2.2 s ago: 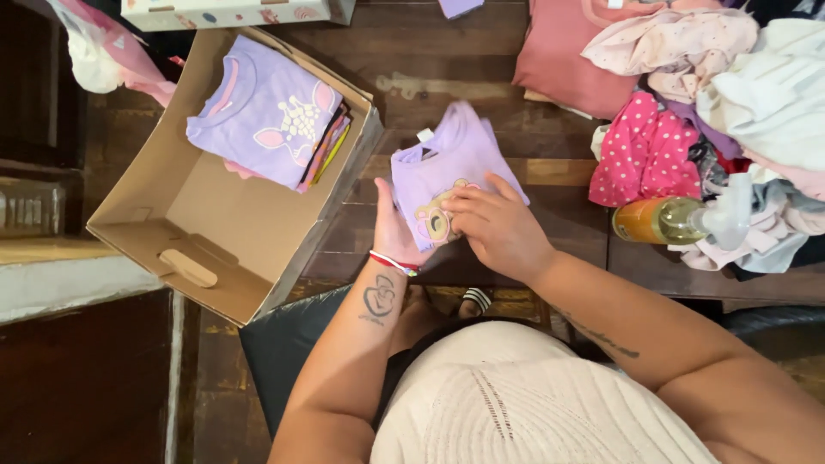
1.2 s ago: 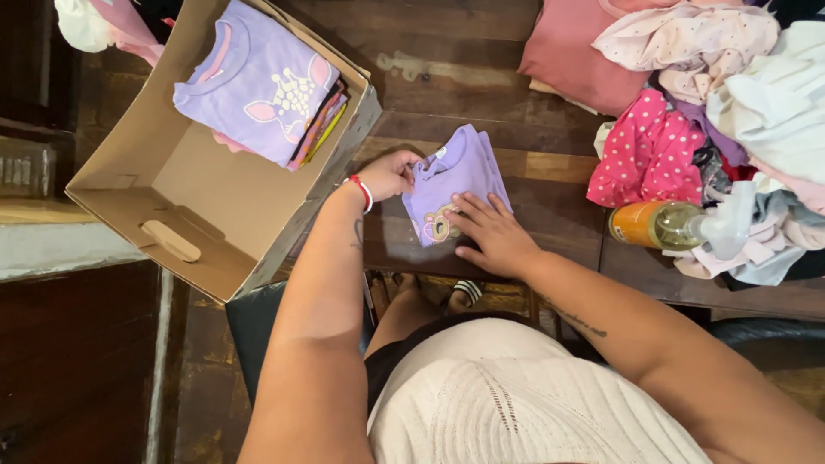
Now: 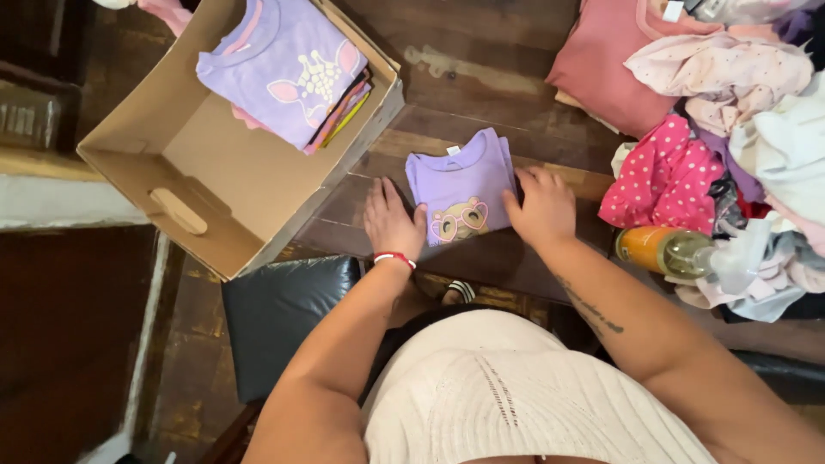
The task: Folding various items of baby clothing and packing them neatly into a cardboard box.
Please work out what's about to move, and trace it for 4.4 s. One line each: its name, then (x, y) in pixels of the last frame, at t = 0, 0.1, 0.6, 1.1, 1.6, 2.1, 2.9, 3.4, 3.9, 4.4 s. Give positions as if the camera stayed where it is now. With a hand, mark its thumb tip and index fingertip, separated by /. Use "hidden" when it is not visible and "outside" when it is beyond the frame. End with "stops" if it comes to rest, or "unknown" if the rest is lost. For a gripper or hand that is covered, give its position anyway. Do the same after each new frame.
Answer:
purple baby shirt with animal in glasses print: (462, 188) (459, 189) (478, 198) (603, 20) (656, 34) (654, 6) (644, 24) stops
white long-sleeved baby shirt with flowers: (789, 148) (789, 148) (789, 148) (789, 148) (789, 148) (789, 148) outside outside outside (670, 117)
left hand: (424, 209)/(386, 179) (431, 216)/(400, 190) (459, 205)/(445, 200) (563, 36)/(554, 13) (613, 44)/(602, 20) (613, 64)/outside (628, 126)/(668, 69) (817, 156)/(810, 172) outside (617, 53)/(589, 61)
right hand: (503, 195)/(515, 171) (493, 195)/(514, 173) (507, 199)/(514, 189) (636, 42)/(650, 38) (680, 65)/(697, 71) (660, 50)/(649, 79) outside outside outside outside

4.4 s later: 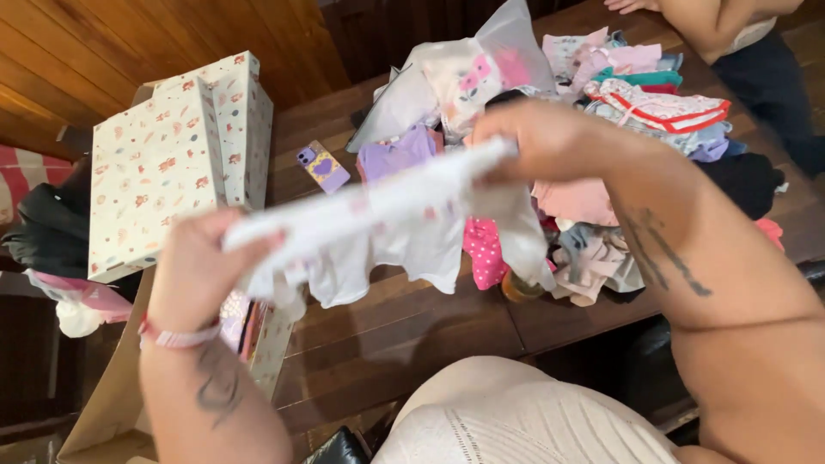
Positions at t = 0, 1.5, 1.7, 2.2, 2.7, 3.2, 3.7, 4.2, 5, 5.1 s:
white long-sleeved baby shirt with flowers: (387, 226) (404, 297) (414, 298) (426, 303) (387, 239) (411, 279) (405, 259) (470, 335) (362, 305) (357, 299)
spray bottle with orange label: (521, 284) (544, 313) (543, 294) (546, 289) (546, 290) (527, 327) (550, 292) (553, 299) stops
left hand: (280, 236)/(275, 244) (319, 312)/(320, 305) (349, 283)/(342, 267) (383, 276)/(373, 266) (362, 239)/(367, 204) (439, 359)/(462, 327) (437, 305)/(443, 287) (469, 363)/(491, 359) (257, 330)/(268, 314) (242, 319)/(248, 299)
right hand: (472, 185)/(485, 168) (533, 329)/(522, 306) (534, 293)/(541, 261) (576, 318)/(609, 267) (536, 289)/(556, 258) (520, 338)/(508, 322) (532, 297)/(549, 259) (499, 361)/(462, 311) (453, 268)/(456, 272) (459, 258)/(453, 233)

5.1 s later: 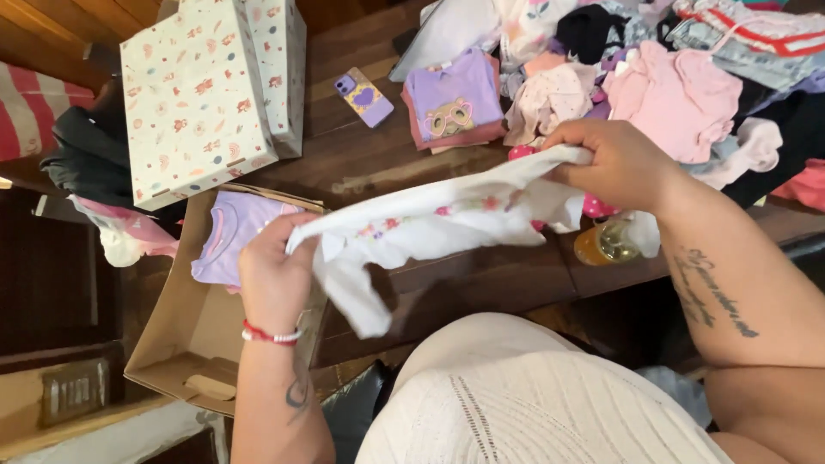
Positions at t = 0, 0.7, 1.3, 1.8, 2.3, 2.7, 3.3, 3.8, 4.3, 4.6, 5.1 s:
white long-sleeved baby shirt with flowers: (432, 222) (440, 182) (444, 186) (445, 212) (438, 192) (446, 194) (439, 209) (442, 239) (439, 233) (440, 239) (437, 240)
left hand: (313, 238)/(319, 217) (360, 184)/(349, 164) (425, 294)/(426, 290) (432, 339)/(430, 326) (381, 236)/(390, 240) (413, 221)/(383, 218) (394, 262)/(391, 261) (398, 299)/(393, 305) (379, 278)/(378, 270) (383, 284)/(376, 282) (387, 292)/(371, 283)
right hand: (546, 181)/(538, 154) (438, 280)/(432, 257) (503, 245)/(502, 238) (506, 273)/(505, 263) (500, 247)/(500, 226) (514, 258)/(512, 237) (520, 249)/(517, 241) (514, 296)/(510, 267) (516, 254)/(511, 242) (515, 247)/(505, 233) (498, 294)/(501, 253)

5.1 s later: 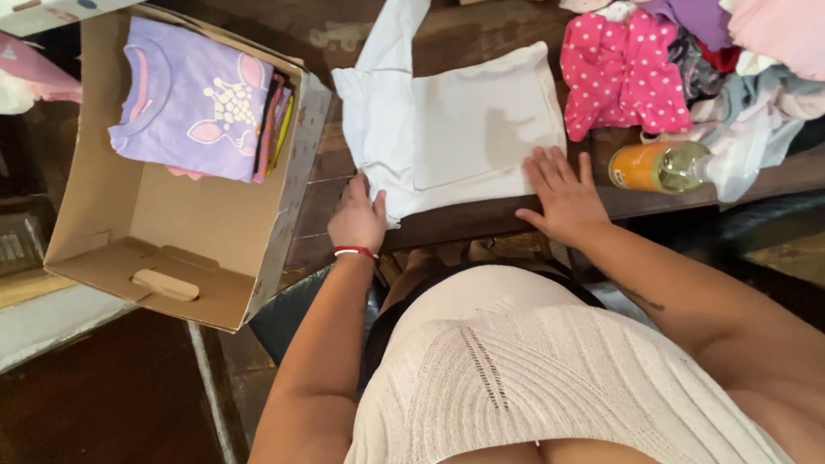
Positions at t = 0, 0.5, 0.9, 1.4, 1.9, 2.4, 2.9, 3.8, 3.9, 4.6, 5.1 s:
white long-sleeved baby shirt with flowers: (451, 135) (444, 134) (436, 138) (447, 138) (445, 134) (462, 137) (456, 152) (450, 154) (452, 153) (459, 152) (475, 149)
left hand: (382, 194)/(363, 179) (370, 193)/(399, 209) (348, 187)/(408, 193) (389, 196)/(404, 203) (381, 187)/(388, 194) (359, 88)/(366, 81) (386, 165)/(384, 151) (392, 161)/(389, 139) (391, 160)/(390, 142) (379, 149)/(383, 138) (399, 130)/(405, 118)
right hand: (515, 212)/(527, 163) (402, 98)/(410, 72) (394, 94)/(389, 76) (515, 178)/(523, 186) (515, 128)/(509, 115) (523, 69)/(507, 57) (499, 131)/(493, 111) (429, 92)/(418, 66) (446, 131)/(440, 103) (526, 120)/(534, 117) (415, 227)/(393, 185)

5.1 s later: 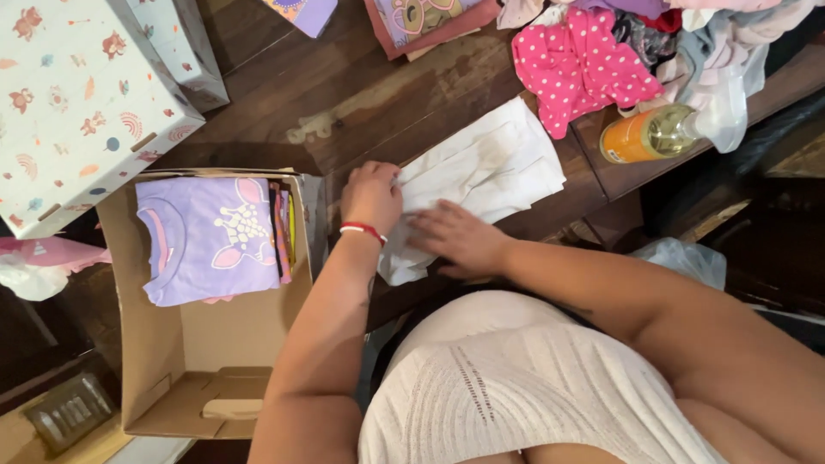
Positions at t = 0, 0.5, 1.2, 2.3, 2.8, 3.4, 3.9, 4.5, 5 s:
white long-sleeved baby shirt with flowers: (470, 180) (470, 175) (516, 157) outside (375, 64) (194, 323) (195, 364) (172, 406) (180, 410)
left hand: (395, 189)/(396, 176) (397, 181)/(389, 177) (469, 149)/(459, 138) (418, 65)/(390, 12) (339, 91)/(346, 72) (143, 338)/(87, 331) (122, 433)/(107, 409) outside outside
right hand: (442, 272)/(409, 243) (446, 239)/(424, 223) (531, 190)/(533, 188) outside (400, 50)/(398, 17) (236, 350)/(238, 316) (174, 339)/(166, 316) (91, 352)/(65, 351) (172, 317)/(164, 303)

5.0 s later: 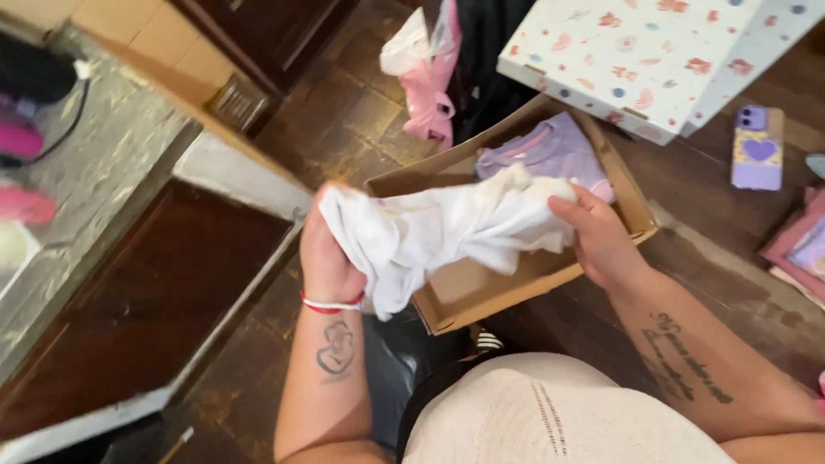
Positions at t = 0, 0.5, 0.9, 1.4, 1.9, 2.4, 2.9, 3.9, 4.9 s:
white long-sleeved baby shirt with flowers: (445, 229) (430, 91) (422, 24) (422, 24) (422, 24) (422, 24) (422, 24) hidden hidden
right hand: (549, 201)/(543, 187) (666, 230)/(658, 214) (676, 268)/(666, 259) (669, 292)/(663, 283) (807, 407)/(818, 397) outside outside outside outside

